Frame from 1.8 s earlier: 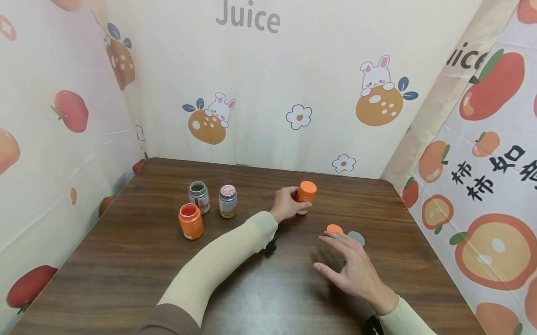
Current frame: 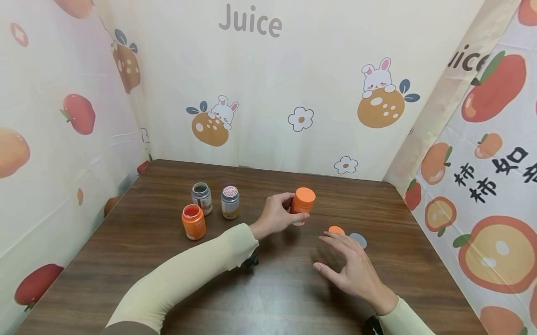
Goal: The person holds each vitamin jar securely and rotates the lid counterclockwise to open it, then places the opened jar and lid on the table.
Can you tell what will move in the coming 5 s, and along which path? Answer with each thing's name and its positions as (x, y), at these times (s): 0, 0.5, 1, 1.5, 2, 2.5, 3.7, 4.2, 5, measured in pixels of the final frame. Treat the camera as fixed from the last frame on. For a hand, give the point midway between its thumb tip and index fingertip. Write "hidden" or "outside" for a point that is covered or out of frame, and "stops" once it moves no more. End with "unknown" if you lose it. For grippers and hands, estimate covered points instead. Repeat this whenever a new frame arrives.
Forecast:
orange vitamin jar: (301, 206) (295, 211) (290, 216) (286, 223) (281, 227) (276, 234) (273, 247) stops
orange jar lid: (305, 196) (299, 201) (295, 208) (293, 216) (289, 220) (287, 228) (287, 243) stops
left hand: (306, 209) (300, 214) (295, 220) (291, 227) (286, 231) (281, 240) (280, 253) stops

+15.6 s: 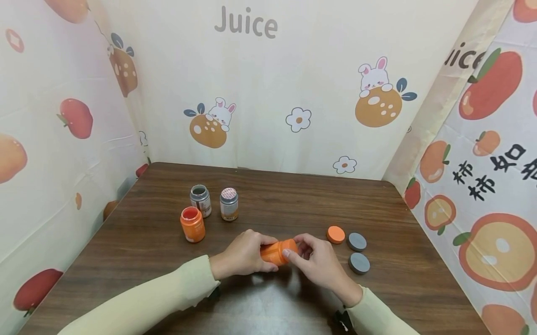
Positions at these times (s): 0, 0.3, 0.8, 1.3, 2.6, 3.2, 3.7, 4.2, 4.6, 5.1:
orange vitamin jar: (271, 253) (271, 253) (271, 253) (271, 254) (271, 253) (272, 252) (269, 247) (261, 238) (250, 231) (240, 227)
orange jar lid: (289, 248) (290, 249) (290, 251) (290, 252) (290, 249) (293, 247) (299, 242) (309, 240) (317, 243) (324, 244)
left hand: (279, 259) (279, 260) (279, 260) (280, 261) (280, 261) (278, 260) (274, 253) (264, 243) (254, 236) (243, 231)
right hand: (288, 250) (286, 252) (287, 254) (288, 256) (287, 251) (291, 250) (297, 245) (308, 243) (317, 244) (324, 247)

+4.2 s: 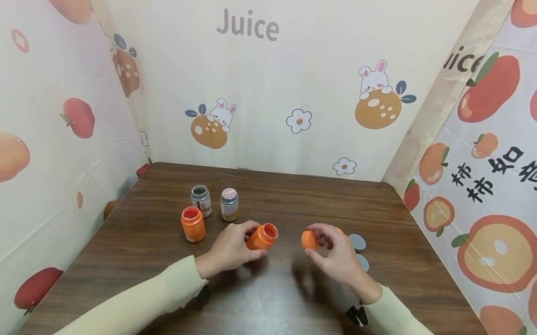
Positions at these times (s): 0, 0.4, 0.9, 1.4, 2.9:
orange vitamin jar: (261, 238) (251, 231) (240, 227) (231, 224) (228, 227)
orange jar lid: (309, 240) (317, 243) (323, 244) (329, 246) (333, 256)
left hand: (264, 243) (255, 235) (243, 231) (232, 229) (230, 229)
right hand: (308, 243) (317, 245) (323, 247) (328, 248) (334, 260)

